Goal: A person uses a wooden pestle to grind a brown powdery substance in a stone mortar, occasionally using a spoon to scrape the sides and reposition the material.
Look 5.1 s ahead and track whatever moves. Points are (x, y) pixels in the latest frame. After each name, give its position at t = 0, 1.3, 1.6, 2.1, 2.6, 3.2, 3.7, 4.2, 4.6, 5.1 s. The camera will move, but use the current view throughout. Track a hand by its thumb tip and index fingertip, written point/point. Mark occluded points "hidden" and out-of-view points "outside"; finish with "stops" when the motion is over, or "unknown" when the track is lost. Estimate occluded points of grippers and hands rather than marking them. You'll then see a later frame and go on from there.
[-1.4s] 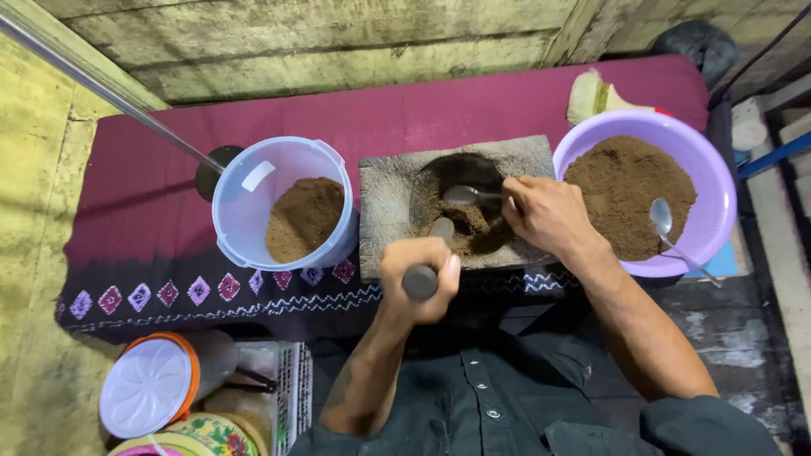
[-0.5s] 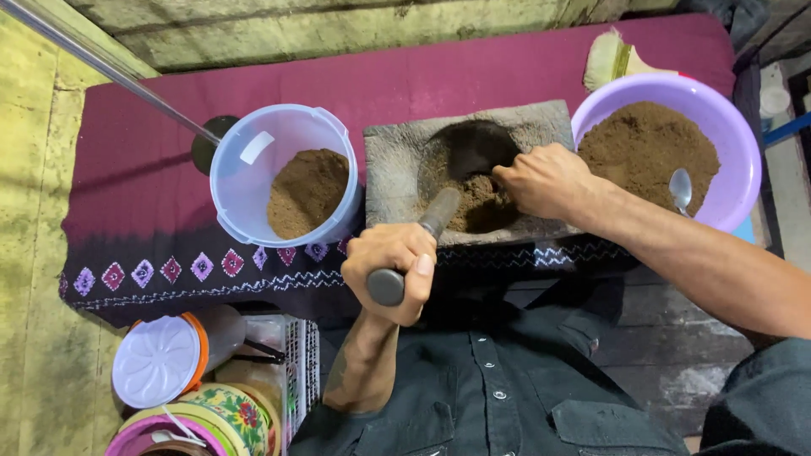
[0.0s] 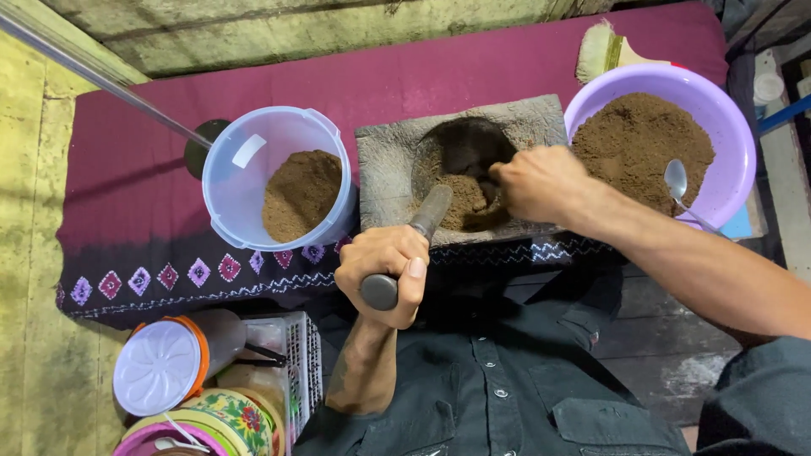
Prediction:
dark cylindrical pestle: (414, 234) (438, 230) (442, 211) (466, 214) (475, 218) (419, 236) (417, 234) (411, 238) (414, 238) (432, 212)
metal spoon: (495, 186) (495, 155) (494, 153) (492, 151) (494, 153) (492, 167) (494, 189) (492, 187) (488, 185) (503, 145)
left hand: (421, 254)/(410, 289) (462, 244)/(441, 282) (460, 216)/(444, 250) (496, 232)/(476, 258) (505, 236)/(482, 263) (427, 259)/(412, 296) (423, 259)/(410, 296) (416, 261)/(402, 300) (421, 259)/(404, 298) (446, 235)/(428, 277)
right hand: (512, 194)/(528, 194) (516, 162)/(518, 157) (515, 162)/(518, 156) (513, 160)/(517, 157) (513, 161)/(516, 157) (527, 153)/(488, 150) (509, 186)/(519, 195) (506, 187)/(514, 186) (504, 183)/(509, 181) (524, 154)/(532, 154)

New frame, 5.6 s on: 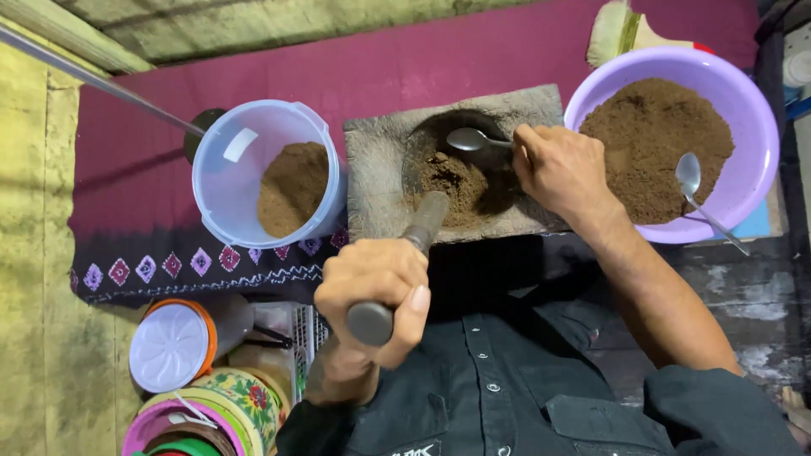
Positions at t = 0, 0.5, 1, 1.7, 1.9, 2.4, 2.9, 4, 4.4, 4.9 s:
dark cylindrical pestle: (411, 247) (424, 233) (435, 231) (386, 252) (389, 249) (418, 207) (416, 241) (392, 260) (385, 255) (387, 252)
metal spoon: (497, 143) (497, 145) (495, 143) (490, 185) (498, 163) (495, 147) (492, 146) (483, 160) (487, 160) (494, 170)
left hand: (428, 283)/(408, 325) (444, 248)/(422, 285) (452, 247)/(434, 281) (392, 274)/(377, 306) (397, 273)/(383, 306) (427, 206)/(408, 240) (428, 264)/(416, 299) (400, 298)/(392, 327) (394, 292)/(388, 319) (392, 289)/(383, 318)
right hand: (518, 151)/(529, 152) (519, 151)/(529, 153) (524, 150)/(519, 147) (507, 198)/(515, 191) (522, 171)/(519, 159) (517, 157)/(525, 156) (515, 154)/(525, 158) (500, 158)/(496, 154) (517, 151)/(509, 146) (515, 170)/(530, 172)

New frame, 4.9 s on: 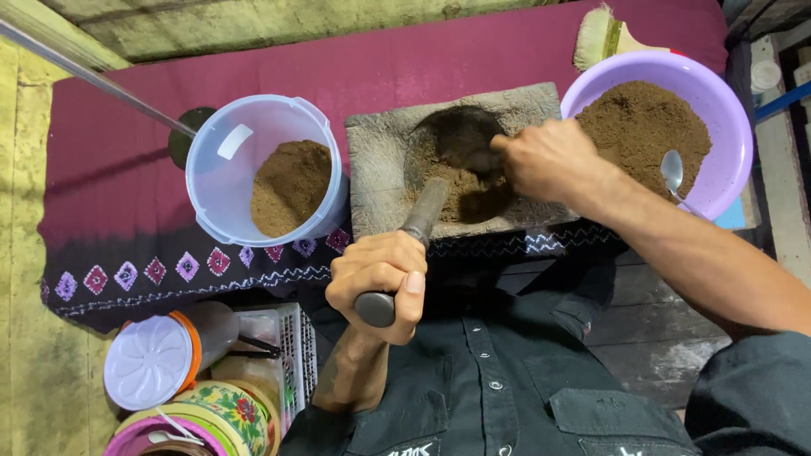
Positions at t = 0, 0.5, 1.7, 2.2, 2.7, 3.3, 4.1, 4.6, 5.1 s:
dark cylindrical pestle: (413, 234) (431, 234) (467, 229) (459, 224) (409, 240) stops
metal spoon: (498, 162) (500, 146) (500, 146) (503, 139) (487, 134) (481, 133) (473, 131) (496, 160) (492, 182)
left hand: (421, 270)/(409, 302) (445, 293)/(426, 314) (501, 261)/(475, 297) (477, 240)/(464, 268) (413, 283)/(404, 310) (382, 282)/(382, 309) (383, 286)/(376, 307) (391, 286)/(387, 312) (395, 282)/(388, 309)
right hand: (519, 162)/(533, 165) (513, 156)/(523, 145) (515, 158)/(527, 154) (525, 154)/(524, 148) (515, 125)/(507, 121) (479, 155)/(472, 149) (516, 128)/(494, 117) (519, 171)/(527, 165) (511, 178)/(532, 189)

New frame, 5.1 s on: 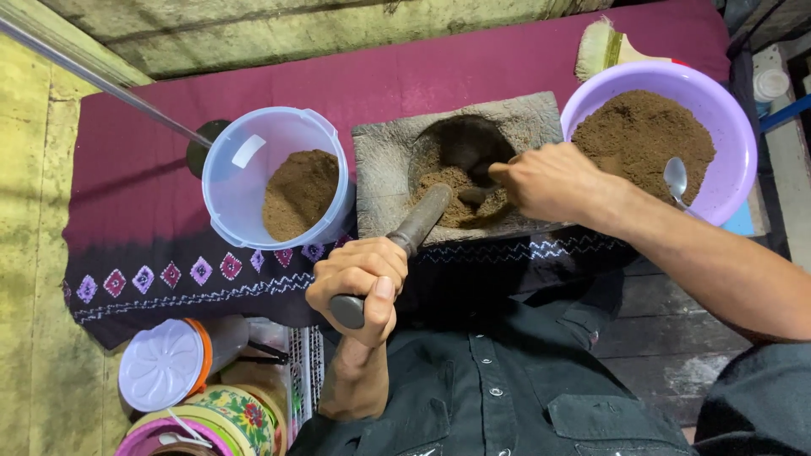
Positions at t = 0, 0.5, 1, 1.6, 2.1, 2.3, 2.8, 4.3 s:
dark cylindrical pestle: (403, 239) (405, 236) (405, 236) (407, 237) (414, 234) (424, 228) (443, 205) (447, 226)
metal spoon: (492, 187) (492, 179) (480, 188) (486, 144) (486, 182) (500, 158) (497, 154) (494, 154)
left hand: (392, 275)/(386, 303) (386, 269)/(385, 297) (390, 273)/(384, 303) (400, 272)/(391, 302) (411, 267)/(401, 298) (431, 254)/(417, 288) (454, 204)/(437, 240) (459, 275)/(436, 295)
right hand: (510, 183)/(532, 194) (511, 177)/(530, 187) (491, 183)/(492, 177) (521, 146)/(506, 135) (512, 184)/(512, 183) (524, 168)/(525, 165) (515, 166)/(526, 168) (513, 159)/(524, 165)

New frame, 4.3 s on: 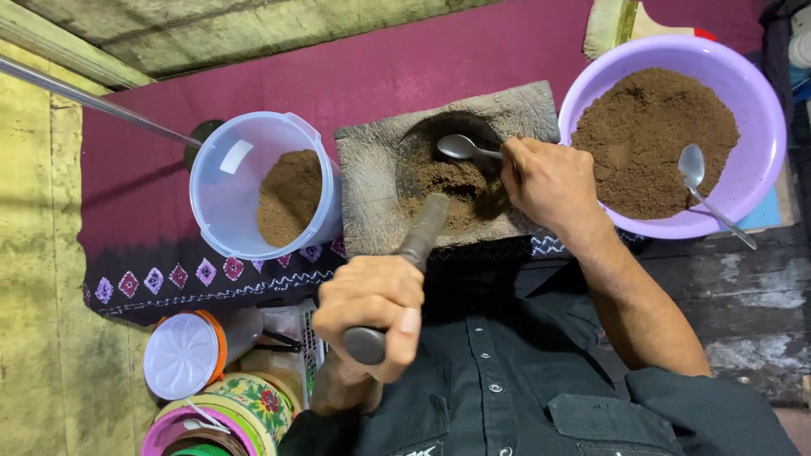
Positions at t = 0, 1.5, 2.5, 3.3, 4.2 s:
dark cylindrical pestle: (409, 257) (383, 253) (397, 252) (413, 227) (409, 242)
metal spoon: (485, 152) (481, 182) (493, 162) (512, 167) (503, 170)
left hand: (417, 314)/(399, 329) (385, 294)/(378, 323) (414, 286)/(396, 321) (432, 234)/(416, 266) (426, 260)/(412, 287)
right hand: (505, 157)/(517, 163) (503, 187)/(514, 187) (536, 156)/(512, 146) (527, 169)/(542, 170) (533, 173)/(526, 168)

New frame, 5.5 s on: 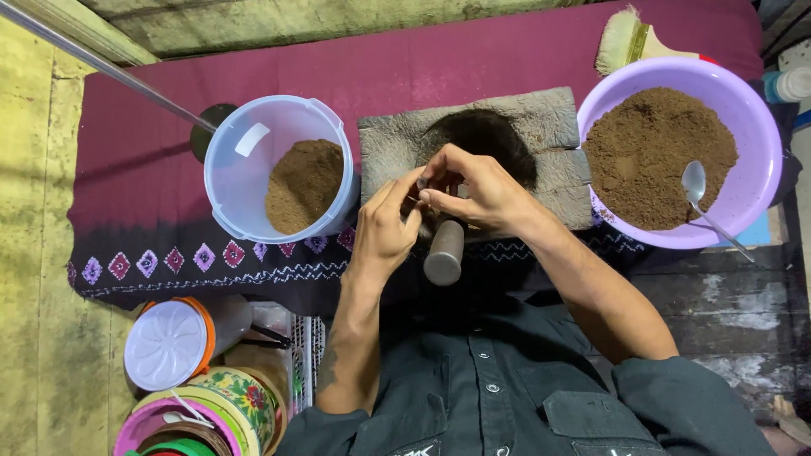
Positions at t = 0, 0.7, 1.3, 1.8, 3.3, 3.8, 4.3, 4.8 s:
dark cylindrical pestle: (450, 232) (517, 199) (590, 213) (592, 216) (585, 217) (544, 213) (571, 229) (542, 245)
metal spoon: (417, 199) (406, 176) (492, 144) (455, 169) (451, 200) (446, 166) (430, 153) (431, 152)
left hand: (418, 204)/(426, 172) (422, 165)/(430, 157) (494, 145)/(482, 163) (454, 161)/(465, 163) (421, 191)/(468, 188) (443, 162)/(457, 152) (437, 160)/(438, 148) (440, 153)/(443, 150)
right hand: (426, 195)/(424, 176) (500, 216)/(509, 225) (623, 238)/(636, 250) (621, 244)/(635, 257) (614, 237)/(640, 242) (539, 226)/(561, 246) (602, 278)/(605, 277) (556, 273)/(579, 290)

